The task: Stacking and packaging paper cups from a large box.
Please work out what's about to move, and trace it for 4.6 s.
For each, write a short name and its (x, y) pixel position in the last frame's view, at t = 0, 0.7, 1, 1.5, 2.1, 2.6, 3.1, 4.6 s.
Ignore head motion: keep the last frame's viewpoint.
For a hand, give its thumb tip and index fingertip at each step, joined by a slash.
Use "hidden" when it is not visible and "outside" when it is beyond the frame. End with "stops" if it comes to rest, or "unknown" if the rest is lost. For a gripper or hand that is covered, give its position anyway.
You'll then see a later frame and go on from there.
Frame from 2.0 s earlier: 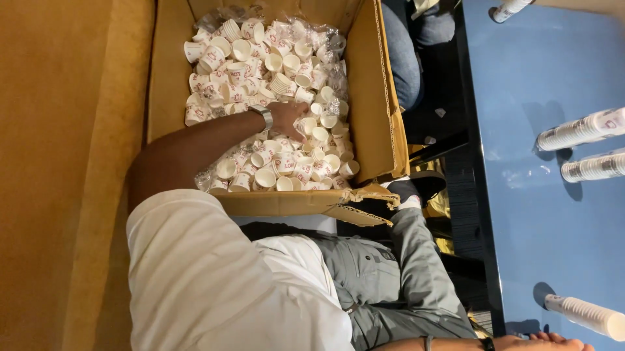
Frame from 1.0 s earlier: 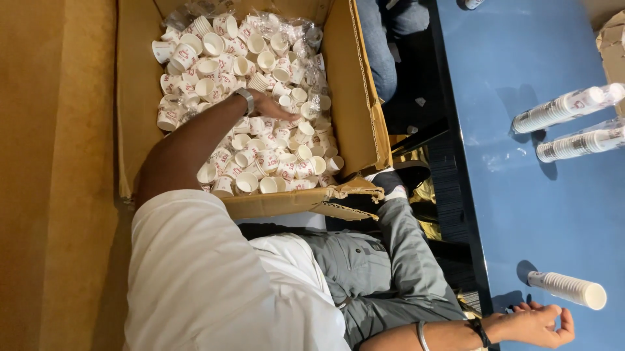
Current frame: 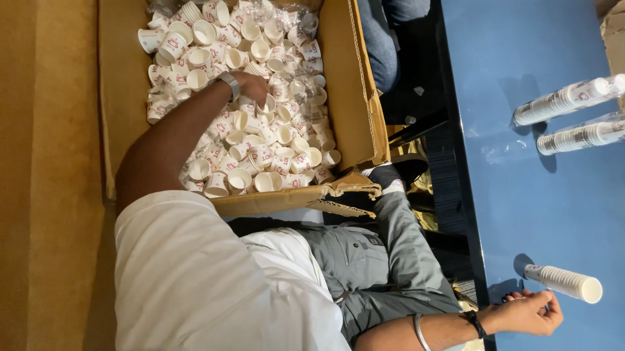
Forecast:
short stack of white paper cups: (266, 101) (264, 105) (311, 51) (515, 258) outside (565, 253) (553, 252) (547, 251)
left hand: (262, 109)/(261, 104) (265, 97)/(265, 95) (304, 43)/(320, 43) (527, 256)/(524, 250) outside (592, 251)/(572, 260) (577, 237)/(559, 260) (573, 229)/(555, 260)
right hand: (549, 292)/(547, 293) (548, 291)/(547, 290) (560, 306)/(553, 303) (502, 264)/(569, 268) outside outside (609, 303)/(622, 298) outside

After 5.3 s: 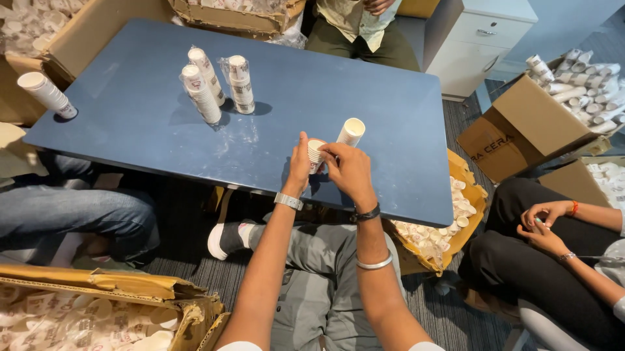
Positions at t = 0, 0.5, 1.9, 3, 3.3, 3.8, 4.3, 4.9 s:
left hand: (301, 133)/(326, 146) (300, 133)/(327, 148) (300, 133)/(327, 152) (296, 132)/(324, 152) (293, 132)/(321, 150) (290, 132)/(321, 154) (290, 133)/(321, 152) (319, 137)/(308, 132)
right hand: (323, 153)/(322, 149) (367, 122)/(365, 118) (361, 145)/(356, 137) (359, 141)/(355, 132) (325, 154)/(321, 150) (365, 129)/(366, 119) (328, 157)/(326, 149) (325, 155)/(363, 114)

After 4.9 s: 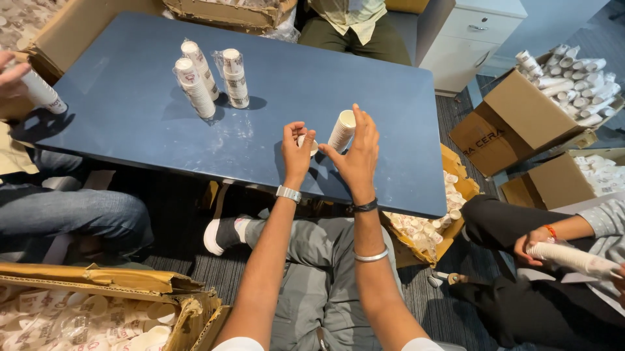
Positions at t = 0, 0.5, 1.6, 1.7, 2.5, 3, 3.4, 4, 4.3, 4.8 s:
short stack of white paper cups: (307, 144) (316, 123) stops
tall stack of white paper cups: (342, 132) (348, 134) (350, 143) (348, 147) (349, 139) (343, 143) (329, 170) (393, 163) (347, 133) (354, 138)
clear plastic sleeve: hidden hidden hidden hidden hidden hidden outside (317, 147) (322, 142) (326, 142)
left hand: (314, 130)/(303, 125) (310, 129)/(303, 118) (331, 152)/(338, 133) (331, 150)/(338, 131) outside outside outside (287, 120)/(281, 117) (317, 129)/(311, 126) (316, 137)/(310, 133)
right hand: (320, 147)/(357, 105) (334, 146)/(370, 111) (378, 144)/(351, 128) (371, 145)/(351, 130) (348, 131)/(339, 127) (351, 134)/(337, 132) (358, 161)/(343, 137) (396, 164)/(410, 148) (345, 157)/(355, 121) (352, 146)/(358, 126)

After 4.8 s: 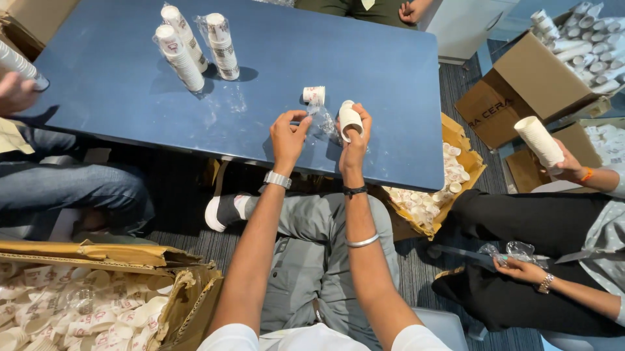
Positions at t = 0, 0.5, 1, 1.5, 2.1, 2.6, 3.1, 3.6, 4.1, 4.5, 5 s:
tall stack of white paper cups: (350, 120) (348, 122) (350, 123) (351, 122) (319, 132) (385, 134) (398, 147) (352, 158) (338, 157) (335, 158) (332, 150)
clear plastic sleeve: (321, 123) (317, 123) (314, 125) (309, 127) (334, 144) (311, 132) (298, 124) (277, 117) (290, 109) stops
left hand: (310, 118)/(304, 113) (300, 117)/(297, 116) (303, 116)/(289, 112) (282, 110)/(280, 120) (294, 131)/(285, 128) (275, 114)/(256, 115) (351, 147)/(339, 130) (306, 116)/(305, 115) (320, 138)/(318, 135) (322, 137)/(320, 136) (317, 137)/(308, 121)
right hand: (349, 127)/(356, 105) (345, 130)/(352, 106) (347, 132)/(355, 108) (348, 130)/(356, 107) (327, 160)/(325, 121) (382, 147)/(398, 122) (408, 158)/(408, 134) (377, 167)/(358, 139) (353, 175)/(337, 142) (345, 171)/(332, 136) (342, 163)/(333, 135)

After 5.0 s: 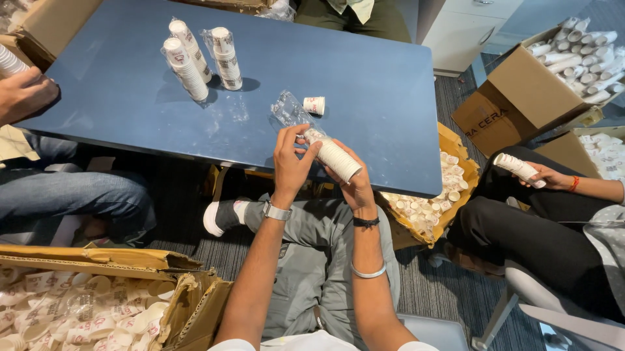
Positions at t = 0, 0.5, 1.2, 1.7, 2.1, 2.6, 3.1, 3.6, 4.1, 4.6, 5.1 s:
tall stack of white paper cups: (333, 155) (330, 153) (318, 153) (309, 153) (316, 155) (316, 154) (320, 152) (321, 151) (322, 152) (320, 154) (310, 163)
clear plastic sleeve: (294, 115) (294, 117) (297, 115) (286, 106) (314, 110) (320, 113) (322, 119) (318, 125) (318, 138) (320, 156) (310, 165)
left hand: (319, 142)/(310, 127) (303, 141)/(297, 138) (318, 143)/(323, 144) (295, 132)/(314, 132) (316, 148)/(323, 145) (301, 140)/(323, 143) (305, 161)/(306, 158) (308, 165)/(307, 161) (313, 178)/(311, 175) (331, 201)/(330, 198) (315, 170)/(314, 147)
right hand: (343, 167)/(334, 141) (341, 165)/(339, 141) (327, 163)/(334, 155) (321, 168)/(323, 155) (313, 172)/(324, 146) (318, 172)/(325, 155) (319, 170)/(331, 155) (320, 169)/(330, 154) (324, 168)/(334, 158) (333, 167)/(347, 165) (315, 180)/(324, 160)

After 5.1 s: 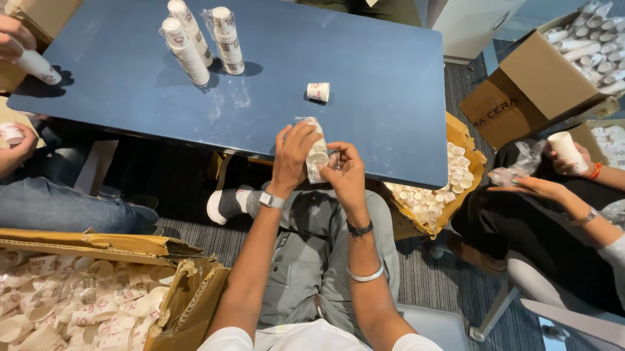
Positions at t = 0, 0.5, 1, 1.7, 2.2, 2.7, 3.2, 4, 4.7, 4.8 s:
short stack of white paper cups: (317, 92) (317, 92) (317, 92) (317, 92) (317, 92) (317, 92) (317, 92) (317, 92) (327, 106) (328, 109)
tall stack of white paper cups: (314, 149) (319, 144) (329, 143) (323, 155) (301, 151) (214, 76) (208, 55) stops
clear plastic sleeve: (314, 151) (319, 142) (330, 142) (323, 155) (301, 151) (214, 76) (208, 55) stops
left hand: (320, 157)/(319, 133) (332, 149)/(314, 130) (327, 156)/(336, 132) (319, 175)/(310, 147) (321, 160)/(305, 136) (236, 92)/(202, 77) (229, 72)/(197, 64) (313, 122)/(289, 82) (334, 106)/(333, 101) (336, 112)/(332, 102)
right hand: (319, 167)/(329, 147) (312, 164)/(330, 142) (331, 145)/(337, 139) (360, 145)/(355, 141) (335, 153)/(317, 146) (311, 152)/(319, 139) (301, 154)/(307, 142) (306, 153)/(310, 147) (340, 109)/(339, 104) (340, 112)/(340, 109)

